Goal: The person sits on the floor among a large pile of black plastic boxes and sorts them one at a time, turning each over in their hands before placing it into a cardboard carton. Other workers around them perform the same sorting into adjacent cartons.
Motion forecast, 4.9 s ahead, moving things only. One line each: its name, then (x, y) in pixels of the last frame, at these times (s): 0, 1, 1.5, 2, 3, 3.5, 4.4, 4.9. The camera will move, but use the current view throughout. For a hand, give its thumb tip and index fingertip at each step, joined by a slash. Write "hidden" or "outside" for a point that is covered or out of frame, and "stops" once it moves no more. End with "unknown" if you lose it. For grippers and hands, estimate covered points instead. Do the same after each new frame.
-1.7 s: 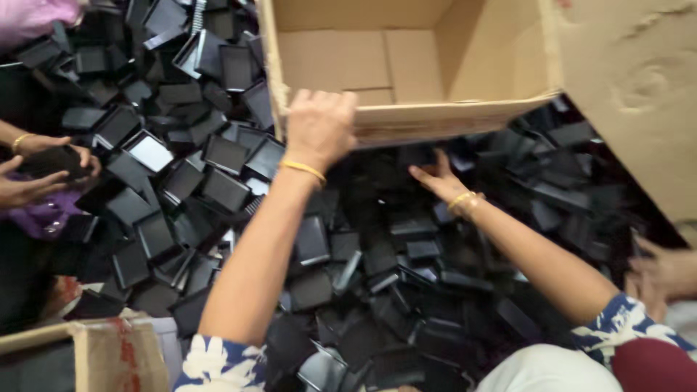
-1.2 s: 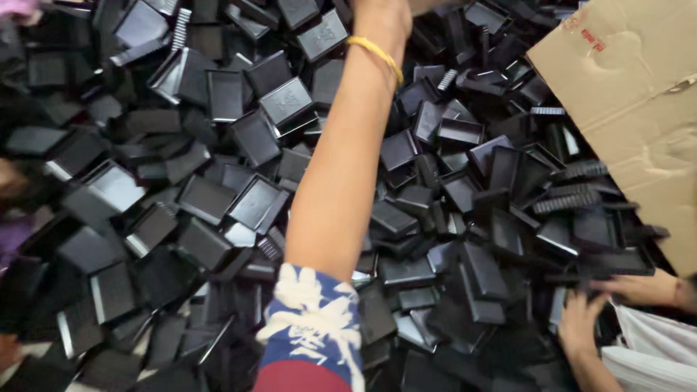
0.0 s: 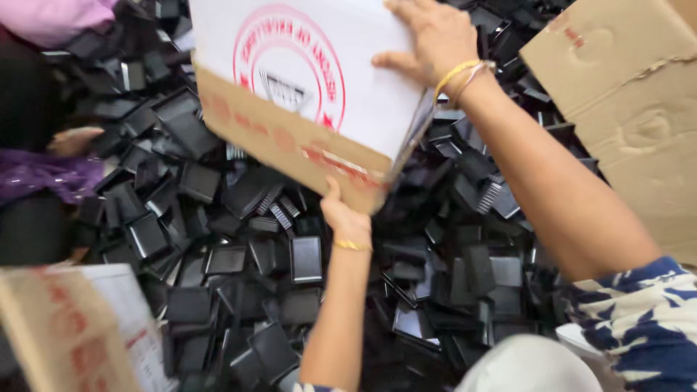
open brown and white cardboard carton: (305, 93) (507, 7) (497, 67) (399, 76) (365, 141) (383, 19) (381, 78) (392, 79)
left hand: (326, 178)/(337, 164) (415, 50)/(440, 40) (421, 66)/(435, 63) (302, 140)/(310, 138) (222, 289)/(252, 263) outside (321, 145)/(330, 132) (346, 137)/(351, 129)
right hand: (371, 68)/(384, 9) (552, 170)/(549, 157) (577, 204)/(588, 197) (283, 64)/outside outside (435, 215)/(462, 174) (435, 235)/(443, 204) (438, 228)/(447, 202)

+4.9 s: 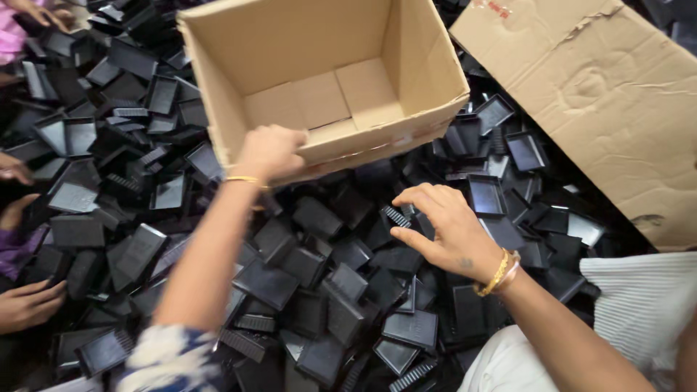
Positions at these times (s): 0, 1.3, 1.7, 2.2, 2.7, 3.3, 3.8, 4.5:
open brown and white cardboard carton: (325, 87) (360, 85) (371, 79) (354, 87) stops
black plastic box tray: hidden hidden hidden hidden hidden hidden (339, 294) (442, 255)
left hand: (293, 154)/(298, 144) (343, 168)/(347, 157) (274, 241)/(270, 219) (267, 362)/(239, 347) (265, 344)/(259, 332) (261, 343)/(240, 318) (354, 338)/(333, 321) (281, 320)/(253, 303)
right hand: (396, 235)/(400, 207) (414, 159)/(415, 145) (428, 149)/(423, 135) (360, 293)/(343, 248) (357, 312)/(340, 292) (364, 286)/(359, 268) (369, 286)/(362, 260) (461, 233)/(458, 211)

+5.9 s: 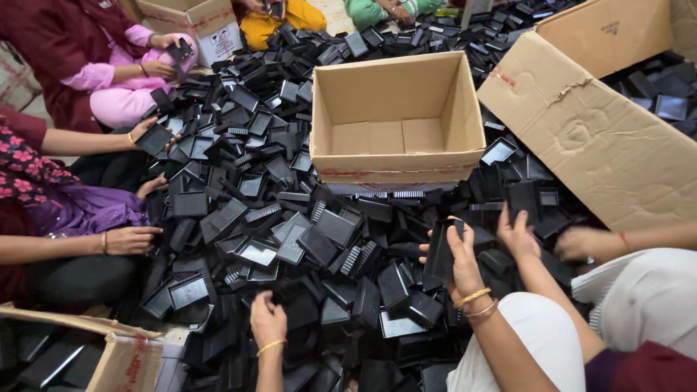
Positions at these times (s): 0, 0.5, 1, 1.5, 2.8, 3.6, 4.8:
black plastic box tray: (442, 253) (440, 254) (436, 255) (439, 255) (400, 272) (406, 275) (389, 91)
black plastic box lid: hidden hidden hidden hidden (385, 277) (397, 276) (386, 90)
left hand: (279, 305)/(268, 293) (283, 305)/(251, 289) (298, 326)/(284, 326) (296, 304)/(290, 301) (407, 291)/(383, 257) (419, 306)/(392, 256) (371, 203)/(360, 199)
right hand: (453, 229)/(448, 219) (452, 230)/(446, 221) (446, 233)/(440, 222) (450, 232)/(444, 221) (410, 261)/(401, 244) (416, 273)/(401, 251) (478, 230)/(467, 227)

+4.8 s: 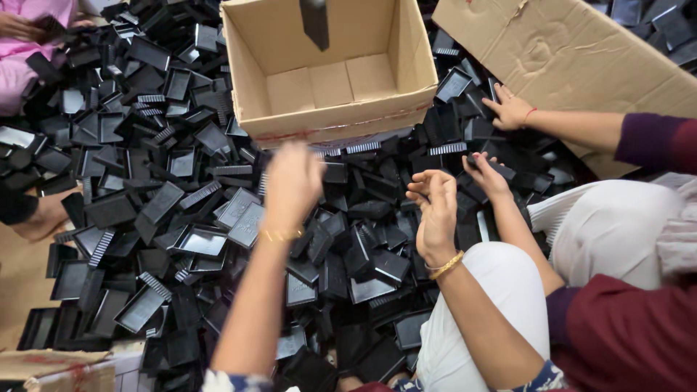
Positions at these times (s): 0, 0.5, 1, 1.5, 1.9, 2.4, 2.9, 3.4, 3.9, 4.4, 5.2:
black plastic box tray: hidden (331, 216) (378, 224) (437, 216) (443, 258) (600, 369) outside outside (419, 383) (406, 382) (421, 353)
black plastic box lid: hidden hidden hidden hidden hidden hidden hidden outside outside outside (405, 348)
left hand: (319, 164)/(305, 162) (305, 221)/(301, 216) (276, 270)/(272, 269) (268, 319)/(254, 316) (279, 292)/(268, 294) (305, 318)/(297, 306) (303, 308)/(294, 305) outside/(257, 380) outside/(337, 373) outside outside/(373, 368)
right hand: (437, 177)/(426, 175) (383, 205)/(384, 191) (381, 228)/(387, 182) (467, 218)/(451, 180) (483, 237)/(444, 203) (612, 299)/(547, 278) (598, 363)/(523, 368) outside/(471, 363) outside/(414, 334) outside/(394, 353) (444, 321)/(412, 286)

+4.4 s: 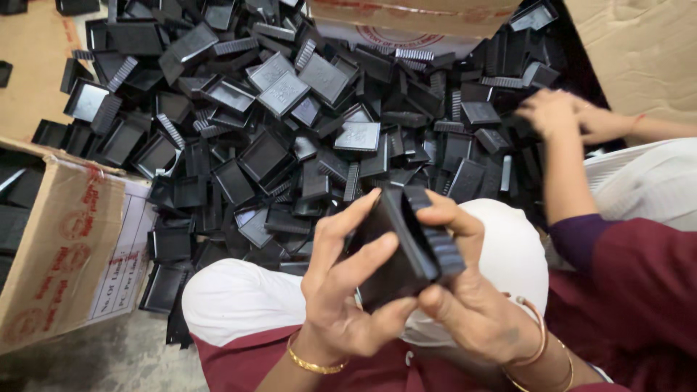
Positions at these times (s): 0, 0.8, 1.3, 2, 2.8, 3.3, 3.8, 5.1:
black plastic box tray: (429, 237) (446, 224) (417, 241) (405, 296) (392, 160) (384, 137) hidden hidden
black plastic box lid: (383, 250) (432, 216) (399, 240) (379, 300) (374, 163) (376, 133) hidden hidden
left hand: (415, 294)/(387, 231) (411, 253)/(405, 214) (399, 312)/(380, 226) (385, 373)/(395, 260) (380, 218)/(359, 126) (378, 165)/(362, 129) (325, 180)/(324, 169) (317, 220)/(313, 209)
right hand: (427, 293)/(422, 215) (477, 204)/(451, 170) (408, 277)/(440, 194) (404, 341)/(414, 254) (393, 193)/(384, 120) (396, 137)/(404, 89) (412, 42)/(427, 18) (394, 154)/(392, 109)

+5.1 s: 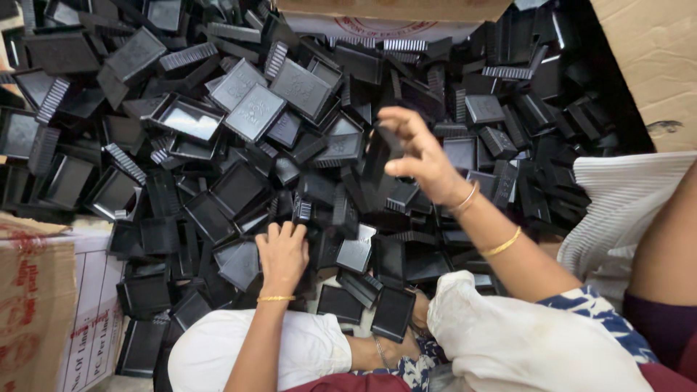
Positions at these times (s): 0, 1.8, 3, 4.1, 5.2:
black plastic box tray: hidden hidden (364, 135) (345, 241) (349, 201)
black plastic box lid: hidden hidden hidden (324, 230) (331, 207)
left hand: (308, 240)/(302, 229) (259, 193)/(259, 182) (244, 257)/(219, 249) (315, 219)/(306, 200) (348, 234)/(330, 202)

